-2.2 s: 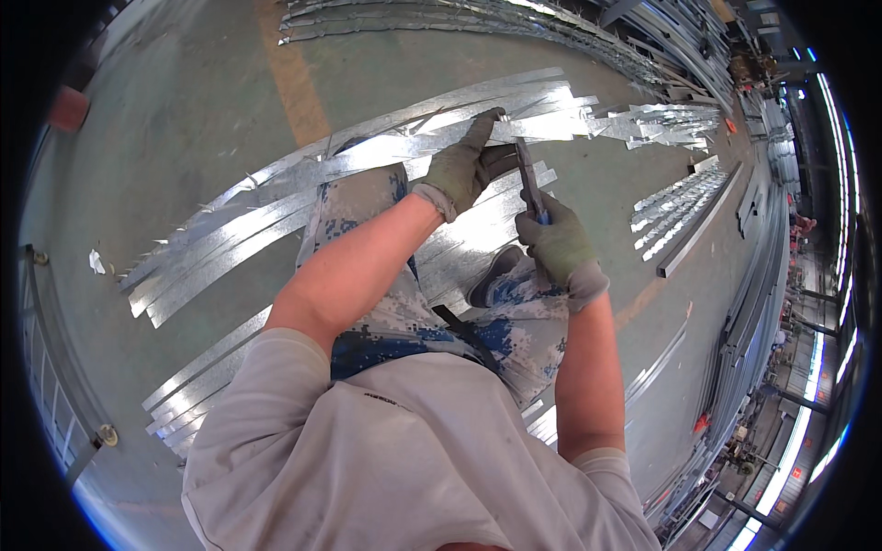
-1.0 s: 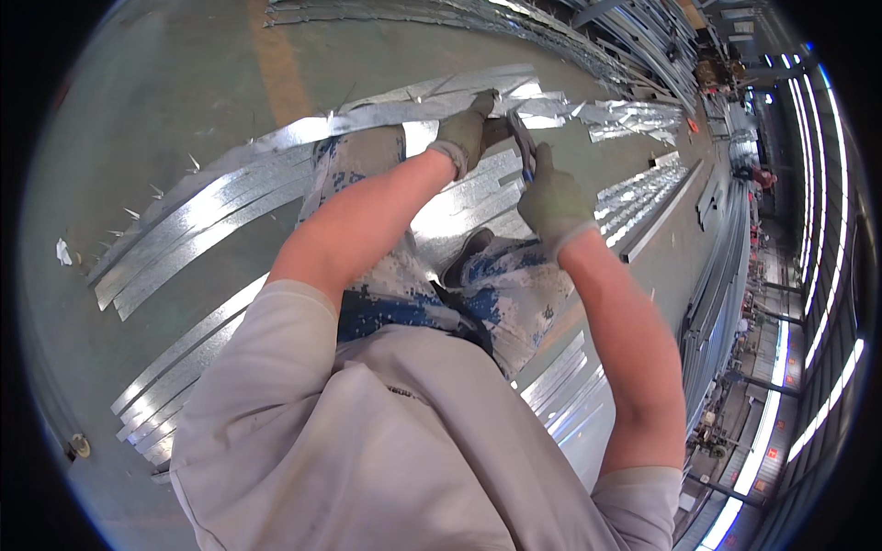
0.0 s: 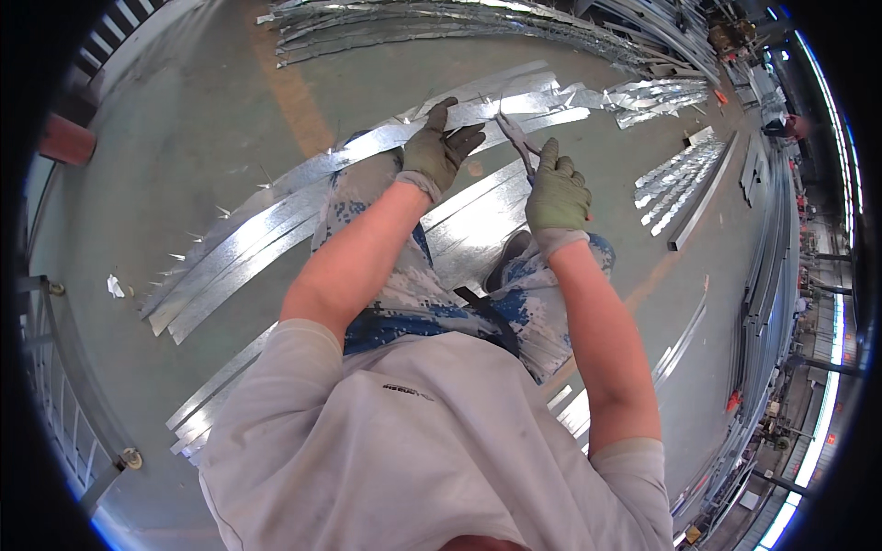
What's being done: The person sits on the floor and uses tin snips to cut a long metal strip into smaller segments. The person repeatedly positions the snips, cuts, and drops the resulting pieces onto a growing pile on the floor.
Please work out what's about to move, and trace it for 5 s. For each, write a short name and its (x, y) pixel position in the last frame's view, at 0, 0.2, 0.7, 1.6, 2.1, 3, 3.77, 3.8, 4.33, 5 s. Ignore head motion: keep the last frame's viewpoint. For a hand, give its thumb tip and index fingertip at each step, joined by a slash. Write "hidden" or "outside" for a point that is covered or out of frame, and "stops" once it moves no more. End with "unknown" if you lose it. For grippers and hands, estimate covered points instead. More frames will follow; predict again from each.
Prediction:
pliers with red and blue handles: (521, 146) (519, 148) (502, 171) (499, 166) (498, 162) (503, 148) (530, 126) (529, 128) (492, 171) (472, 161)
long barbed metal strip: (420, 127) (420, 127) (417, 127) (418, 127) (421, 126) (418, 126) (418, 112) (416, 114) (400, 130) (396, 132)
left hand: (439, 106)/(454, 103) (440, 106)/(456, 104) (436, 105)/(454, 99) (437, 105)/(455, 101) (442, 106)/(458, 102) (447, 113)/(453, 106) (416, 88)/(446, 94) (417, 89)/(449, 95) (415, 100)/(446, 105) (415, 99)/(449, 112)
right hand: (538, 178)/(554, 145) (539, 186)/(553, 154) (503, 214)/(499, 196) (490, 201)/(490, 181) (496, 203)/(497, 167) (517, 192)/(529, 155) (545, 172)/(558, 131) (543, 174)/(557, 133) (498, 211)/(495, 189) (473, 199)/(476, 178)

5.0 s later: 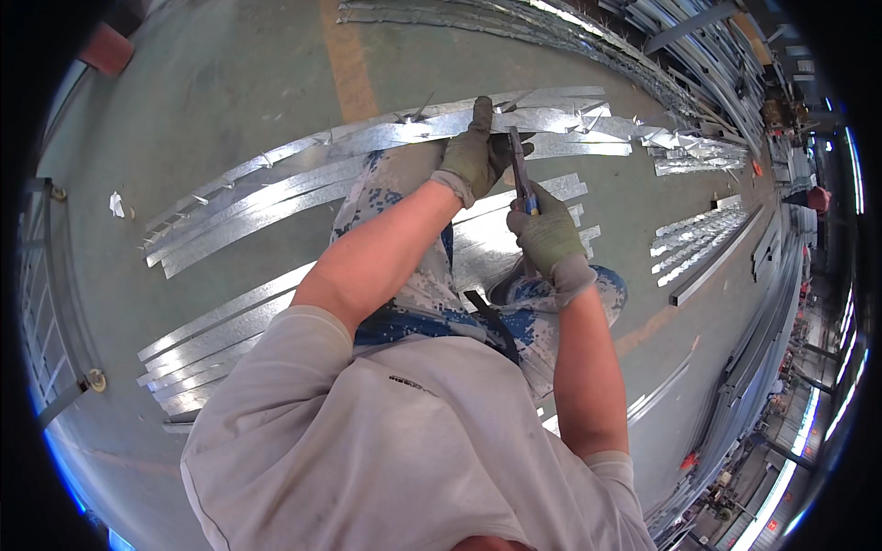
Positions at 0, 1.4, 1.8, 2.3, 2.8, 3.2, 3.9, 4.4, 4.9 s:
pliers with red and blue handles: (521, 176) (532, 163) (541, 162) (535, 182) (566, 179) (566, 158) (556, 123) (597, 155) (660, 192)
long barbed metal strip: (452, 125) (462, 124) (478, 123) (466, 127) (474, 122) (472, 125) (426, 130) (410, 133) (461, 156)
left hand: (480, 97)/(508, 119) (490, 99)/(516, 122) (508, 105)/(529, 124) (497, 110)/(509, 122) (495, 106)/(507, 116) (497, 110)/(505, 118) (446, 107)/(463, 109) (467, 128)/(462, 101) (538, 149)/(543, 132)
right hand: (513, 215)/(519, 193) (533, 207)/(558, 185) (539, 196)/(564, 183) (539, 216)/(561, 205) (539, 192)/(545, 166) (545, 167)/(545, 148) (540, 123)/(540, 96) (612, 140)/(602, 118) (678, 176)/(671, 155)

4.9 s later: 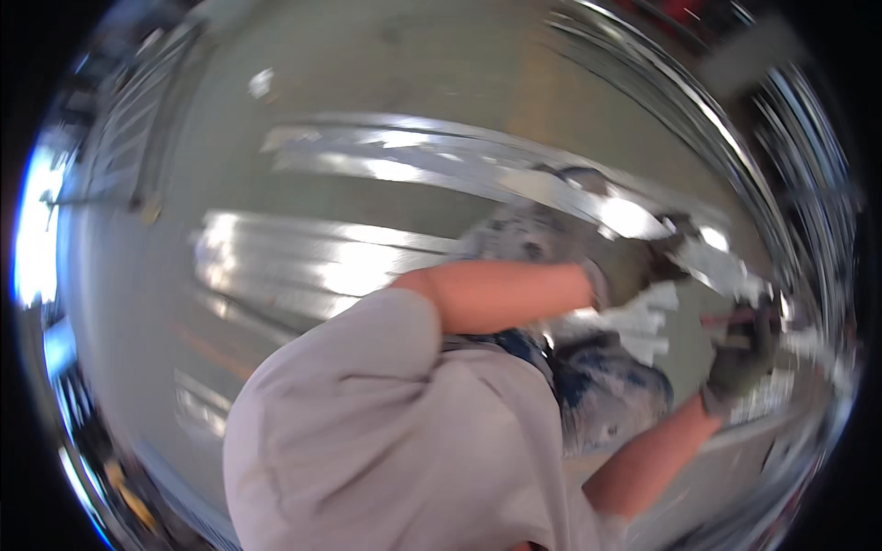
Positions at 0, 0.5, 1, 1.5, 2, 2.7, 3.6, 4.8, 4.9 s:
pliers with red and blue handles: (744, 322) (659, 333) (619, 315) (625, 294) (625, 293) (628, 296) (629, 295) (657, 271) (653, 271)
long barbed metal strip: (606, 211) (622, 207) (621, 212) (621, 212) (615, 209) (610, 208) (609, 208) (626, 208) (615, 204)
left hand: (673, 237)/(681, 224) (654, 220)/(662, 211) (652, 211)/(664, 221) (656, 214)/(670, 217) (650, 215)/(663, 219) (635, 197)/(653, 218) (638, 200)/(655, 217) (656, 210)/(665, 219) (648, 204)/(655, 216)
right hand: (764, 315)/(766, 294) (661, 327)/(661, 308) (599, 325)/(611, 295) (600, 312)/(615, 291) (598, 308)/(619, 284) (597, 308)/(618, 285) (602, 306)/(615, 286) (645, 309)/(666, 302) (638, 311)/(661, 299)

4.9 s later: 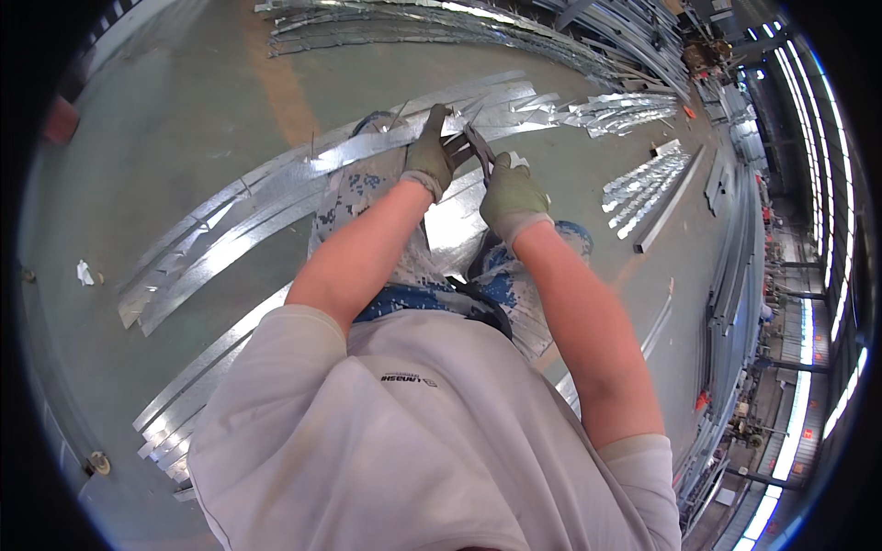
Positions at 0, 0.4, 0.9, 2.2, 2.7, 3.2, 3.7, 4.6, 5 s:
pliers with red and blue handles: (482, 153) (479, 172) (451, 175) (448, 173) (451, 145) (446, 163) (444, 166) (463, 195) (521, 179)
long barbed metal strip: (411, 129) (394, 131) (389, 133) (396, 134) (404, 123) (398, 127) (405, 127) (407, 137) (446, 105)
left hand: (438, 107)/(452, 112) (412, 105)/(436, 108) (402, 105)/(437, 107) (418, 107)/(442, 111) (415, 98)/(438, 105) (416, 109)/(433, 114) (421, 109)/(440, 128) (431, 118)/(432, 132) (454, 87)/(456, 101)
right hand: (496, 191)/(508, 168) (488, 210)/(495, 186) (455, 211)/(451, 190) (450, 210)/(456, 192) (462, 183)/(477, 165) (439, 202)/(454, 177) (439, 203)/(463, 181) (467, 225)/(463, 216) (511, 185)/(507, 164)

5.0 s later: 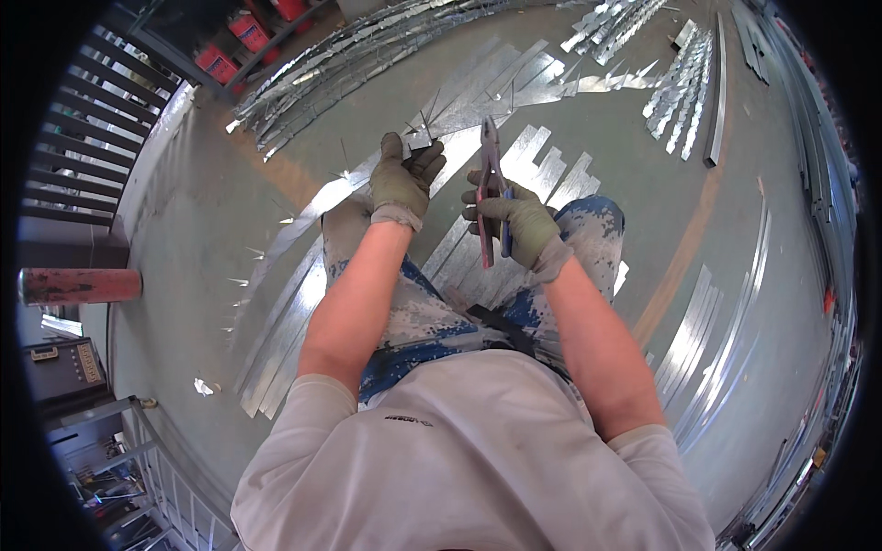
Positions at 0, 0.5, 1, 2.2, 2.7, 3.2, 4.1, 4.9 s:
pliers with red and blue handles: (492, 190) (520, 184) (514, 198) (510, 197) (507, 198) (505, 203) (514, 180) (441, 170)
long barbed metal strip: (393, 152) (397, 135) (404, 168) (399, 170) stops
left hand: (386, 134)/(404, 140) (380, 126)/(399, 132) (386, 160)/(410, 157) (386, 159)/(411, 155) (386, 159)/(412, 155) (387, 160)/(412, 156) (392, 154)/(415, 152) (379, 163)/(403, 161)
right hand: (480, 205)/(473, 180) (508, 201)/(504, 177) (501, 216)/(502, 207) (494, 219)/(500, 202) (491, 218)/(497, 201) (483, 206)/(491, 192) (510, 208)/(519, 191) (430, 183)/(418, 162)

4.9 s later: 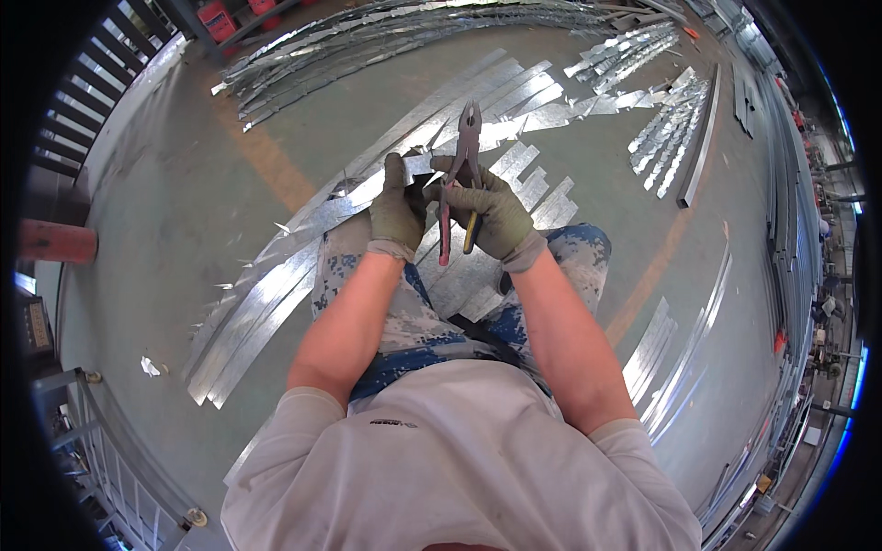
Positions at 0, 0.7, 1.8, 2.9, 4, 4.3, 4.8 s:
pliers with red and blue handles: (463, 179) (494, 139) (511, 173) (463, 245) (460, 235) (453, 215) (451, 196)
long barbed metal strip: (411, 167) (361, 183) (387, 195) (366, 203) (357, 211) (360, 210) (358, 203)
left hand: (390, 157)/(413, 160) (310, 206)/(326, 173) (389, 191)/(388, 180) (380, 184)/(390, 175) (376, 183)/(392, 177) (381, 186)/(395, 178) (389, 179)/(398, 173)
right hand: (451, 190)/(438, 166) (490, 126)/(476, 103) (507, 163)/(501, 160) (459, 263)/(451, 245) (449, 256)/(444, 225) (464, 248)/(462, 213) (472, 224)/(479, 190)

